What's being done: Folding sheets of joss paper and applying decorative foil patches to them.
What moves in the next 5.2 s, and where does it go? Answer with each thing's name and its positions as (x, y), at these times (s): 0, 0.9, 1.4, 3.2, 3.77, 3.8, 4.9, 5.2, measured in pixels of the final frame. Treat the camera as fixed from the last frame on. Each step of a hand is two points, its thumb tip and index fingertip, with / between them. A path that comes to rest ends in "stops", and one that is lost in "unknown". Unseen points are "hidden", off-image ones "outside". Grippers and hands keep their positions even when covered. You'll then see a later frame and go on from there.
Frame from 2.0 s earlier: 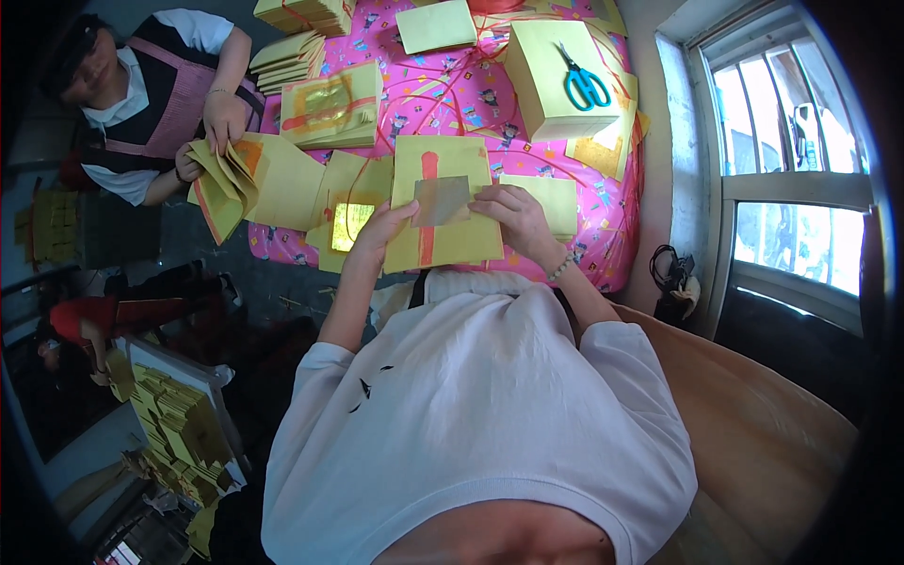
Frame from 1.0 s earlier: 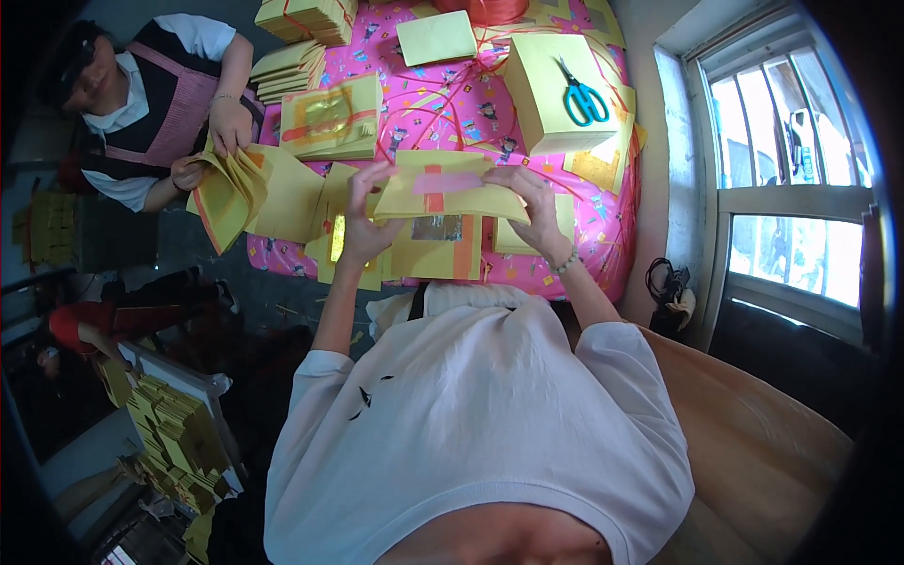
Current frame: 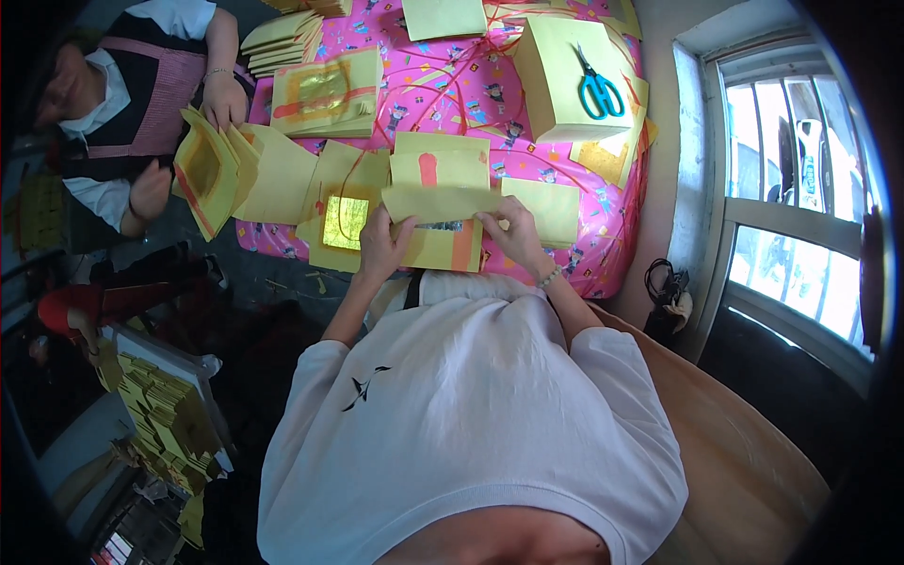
left hand: (416, 223)/(405, 211) (414, 208)/(389, 181) (413, 208)/(402, 186) (444, 212)/(424, 192) unknown
right hand: (481, 220)/(482, 207) (476, 201)/(491, 206) (475, 199)/(491, 204) (471, 213)/(483, 213) (484, 202)/(494, 200) (487, 195)/(499, 193) (446, 220)/(461, 209) (447, 217)/(462, 206)

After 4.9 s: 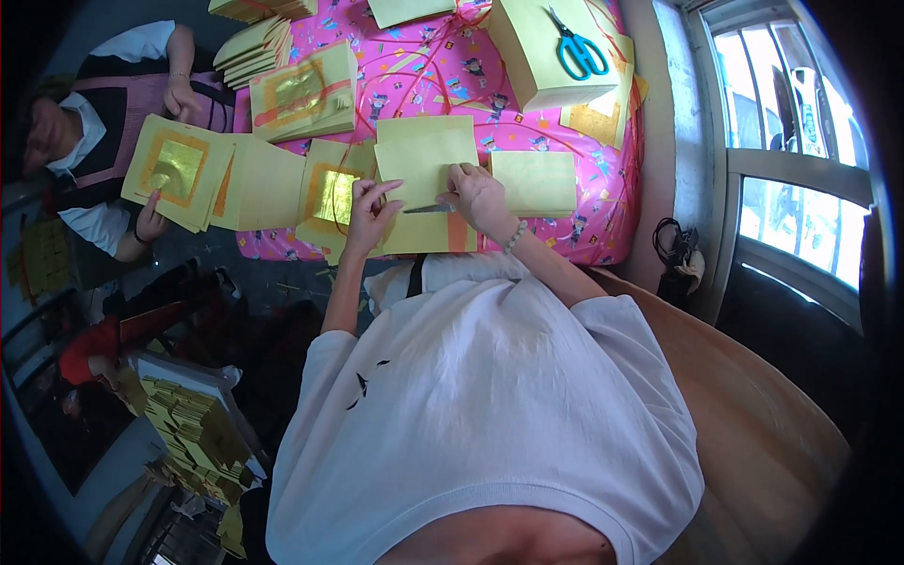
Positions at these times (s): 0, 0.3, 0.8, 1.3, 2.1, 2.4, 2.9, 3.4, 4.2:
yellow joss paper sheet with dull foil patch and red stripe: (425, 167) (425, 165) (426, 164) (510, 143) (529, 183) stops
yellow joss paper sheet with shiny silver foil patch: (427, 226) (427, 226) (427, 226) (427, 226) (427, 226) (427, 226) (436, 193) stops
left hand: (402, 207)/(402, 183) (399, 206)/(395, 183) (397, 204)/(375, 165) (411, 199)/(383, 168) (428, 211)/(418, 178) (428, 214)/(417, 187) (433, 253)/(429, 230) (432, 246)/(426, 237) (433, 245)/(425, 235)
right hand: (441, 203)/(455, 189) (441, 200)/(455, 186) (466, 186)/(480, 181) (549, 167)/(554, 166) (560, 198)/(571, 196) (570, 193)/(584, 189) (468, 252)/(468, 231) (468, 244)/(475, 236) (468, 235)/(473, 231)

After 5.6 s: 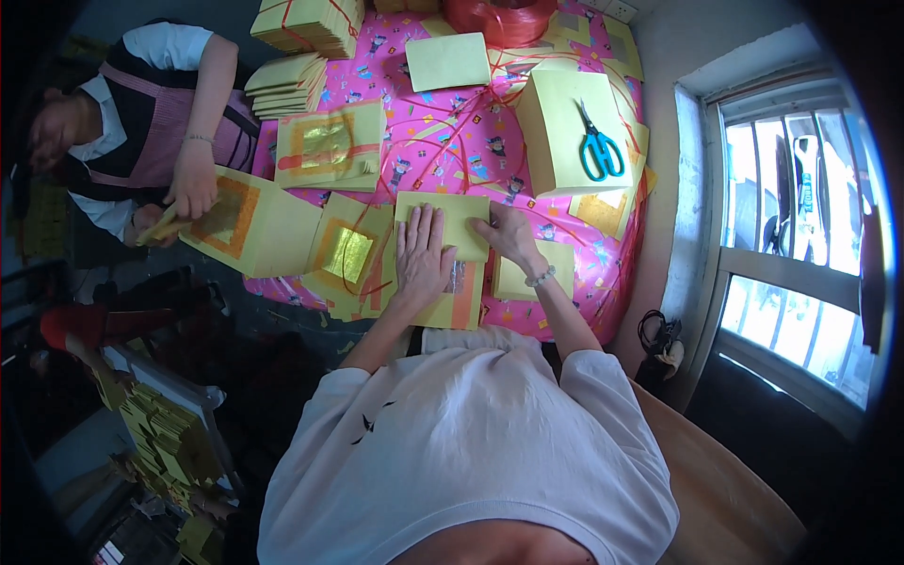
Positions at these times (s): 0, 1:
right hand: (471, 223)/(482, 218) (454, 210)/(444, 193)

